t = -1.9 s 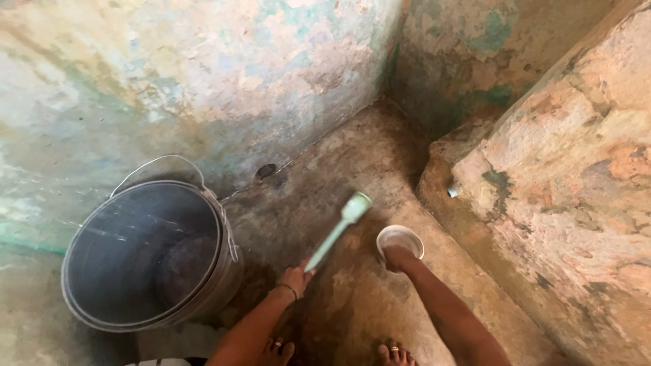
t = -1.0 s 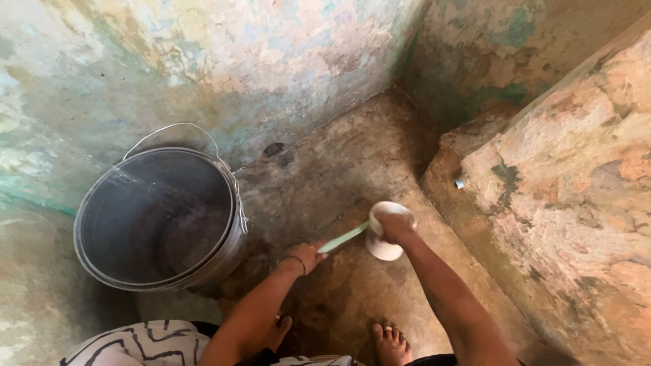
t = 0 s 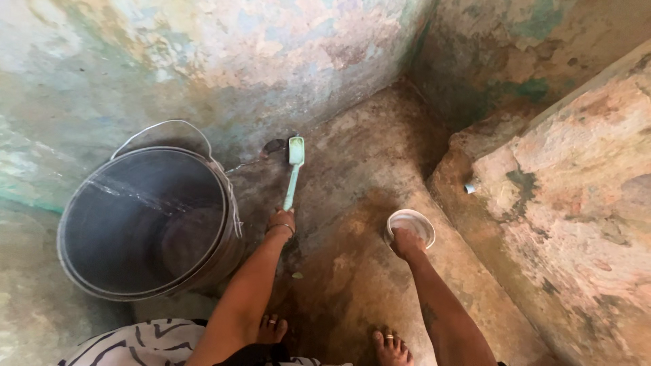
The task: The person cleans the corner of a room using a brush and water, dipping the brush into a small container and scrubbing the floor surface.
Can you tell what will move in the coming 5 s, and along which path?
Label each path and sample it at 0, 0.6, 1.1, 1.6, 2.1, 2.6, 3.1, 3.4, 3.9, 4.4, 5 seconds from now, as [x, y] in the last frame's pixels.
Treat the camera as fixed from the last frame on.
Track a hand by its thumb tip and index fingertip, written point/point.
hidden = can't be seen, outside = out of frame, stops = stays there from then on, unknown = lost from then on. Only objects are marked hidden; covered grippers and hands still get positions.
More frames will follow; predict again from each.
light green long-handled brush: [293, 177] [311, 167] [373, 205] [352, 199] [294, 180] [345, 199] [365, 172] [319, 151] [330, 194] [330, 160] [337, 156]
left hand: [296, 210]/[284, 212] [306, 204]/[297, 210] [338, 233]/[328, 225] [333, 235]/[322, 231] [293, 218]/[286, 226] [316, 235]/[306, 230] [337, 200]/[326, 192] [305, 186]/[294, 188] [319, 237]/[312, 241] [321, 196]/[313, 208] [328, 189]/[317, 198]
right hand: [392, 244]/[392, 235] [398, 241]/[392, 235] [398, 238]/[391, 234] [397, 236]/[391, 233] [397, 237]/[391, 233] [397, 236]/[391, 232] [396, 233]/[390, 230] [397, 233]/[390, 229] [391, 231]/[389, 229] [397, 233]/[390, 229] [397, 232]/[390, 228]

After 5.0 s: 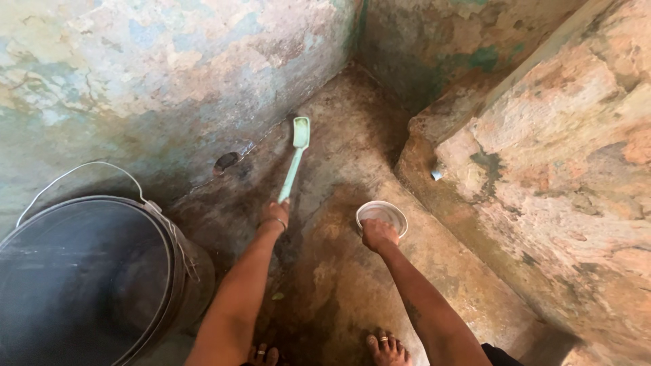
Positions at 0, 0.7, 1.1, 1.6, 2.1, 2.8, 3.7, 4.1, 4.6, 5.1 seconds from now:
light green long-handled brush: [295, 162] [287, 172] [310, 183] [337, 202] [315, 195] [346, 177] [321, 123] [373, 150] [372, 118] [341, 88]
left hand: [292, 199]/[283, 210] [286, 213]/[279, 226] [291, 224]/[280, 226] [301, 236]/[289, 234] [290, 235]/[279, 231] [314, 209]/[303, 206] [309, 156]/[298, 166] [343, 164]/[333, 161] [345, 143]/[335, 141] [327, 122]/[315, 129]

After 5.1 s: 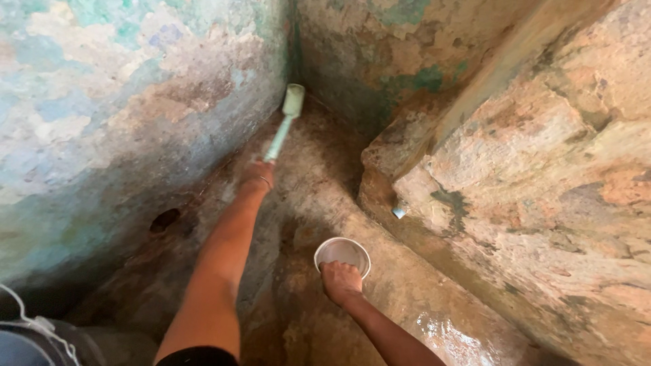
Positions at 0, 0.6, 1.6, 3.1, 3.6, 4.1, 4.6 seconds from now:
light green long-handled brush: [284, 126] [245, 167] [277, 163] [285, 299] [249, 307] [206, 302] [274, 305]
white plastic mug: [342, 258] [341, 260] [341, 259] [361, 277] [382, 335] [333, 326] [377, 266]
left hand: [274, 165]/[263, 173] [230, 209]/[221, 219] [266, 213]/[261, 202] [254, 357]/[246, 345] [245, 364]/[234, 357] [205, 351]/[198, 354] [239, 360]/[228, 357]
right hand: [330, 276]/[325, 274] [329, 278]/[324, 277] [328, 278]/[323, 276] [345, 291]/[343, 284] [359, 319]/[362, 304] [309, 317]/[312, 292] [352, 276]/[356, 272]

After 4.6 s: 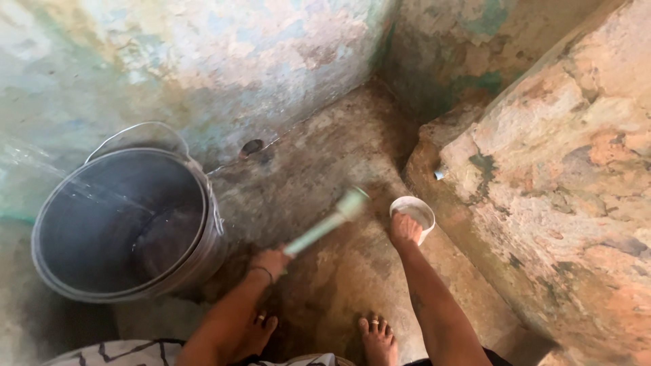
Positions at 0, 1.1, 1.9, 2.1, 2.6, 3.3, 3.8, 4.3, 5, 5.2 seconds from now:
light green long-handled brush: [325, 225] [357, 189] [352, 141] [349, 116] [358, 102] [309, 126] [335, 109] [393, 145] [368, 184] [302, 165]
left hand: [292, 253]/[280, 253] [323, 216]/[313, 216] [328, 165]/[317, 167] [340, 148]/[331, 151] [344, 130]/[338, 126] [290, 162]/[285, 149] [320, 139]/[315, 127] [363, 167]/[363, 154] [333, 208]/[328, 204] [293, 196]/[282, 207]

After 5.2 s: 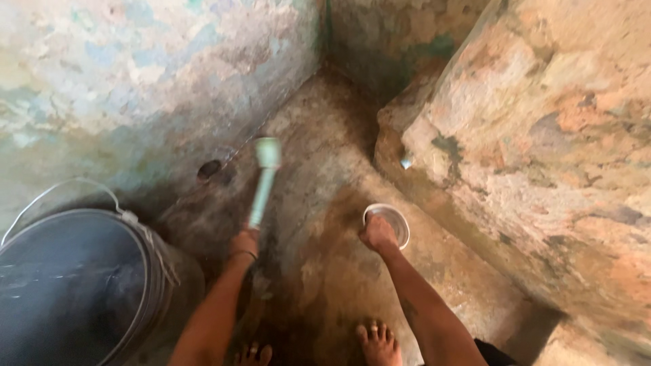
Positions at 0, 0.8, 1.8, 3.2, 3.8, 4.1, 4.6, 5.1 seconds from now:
light green long-handled brush: [264, 184] [238, 236] [322, 230] [340, 207] [313, 181] [300, 152] [330, 131] [341, 122]
left hand: [260, 221]/[254, 233] [244, 278]/[234, 277] [296, 278]/[290, 265] [304, 246]/[298, 240] [295, 223]/[287, 220] [287, 188]/[279, 190] [306, 162]/[299, 159] [310, 148]/[302, 145]
right hand: [365, 230]/[367, 220] [373, 238]/[371, 234] [369, 238]/[370, 234] [365, 236]/[365, 231] [368, 234]/[364, 229] [367, 234]/[364, 230] [362, 229]/[361, 227] [363, 227]/[358, 223]

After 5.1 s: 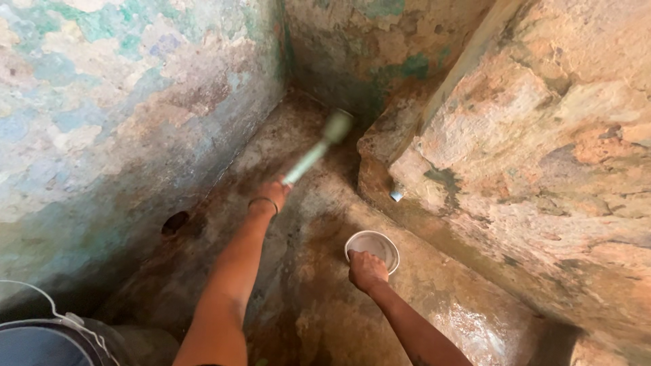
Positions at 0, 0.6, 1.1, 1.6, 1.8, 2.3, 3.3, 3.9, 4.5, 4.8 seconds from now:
light green long-handled brush: [317, 151] [284, 162] [302, 214] [318, 238] [259, 228] [297, 242] [300, 139] [291, 160] [301, 265] [232, 266]
white plastic mug: [372, 253] [371, 253] [370, 253] [371, 254] [370, 255] [370, 254] [371, 251] [371, 252] [369, 250] [358, 257]
left hand: [288, 184]/[279, 181] [259, 201]/[251, 206] [272, 256]/[263, 251] [286, 286]/[276, 277] [251, 276]/[240, 275] [266, 292]/[254, 285] [301, 183]/[285, 170] [277, 203]/[271, 190] [274, 326]/[271, 302] [234, 312]/[225, 296]
right hand: [357, 265]/[350, 260] [356, 265]/[350, 261] [356, 266]/[350, 262] [356, 265]/[350, 262] [355, 266]/[349, 263] [355, 266]/[348, 262] [356, 263]/[350, 260] [356, 264]/[350, 261] [351, 260]/[348, 257] [340, 274]/[338, 266]

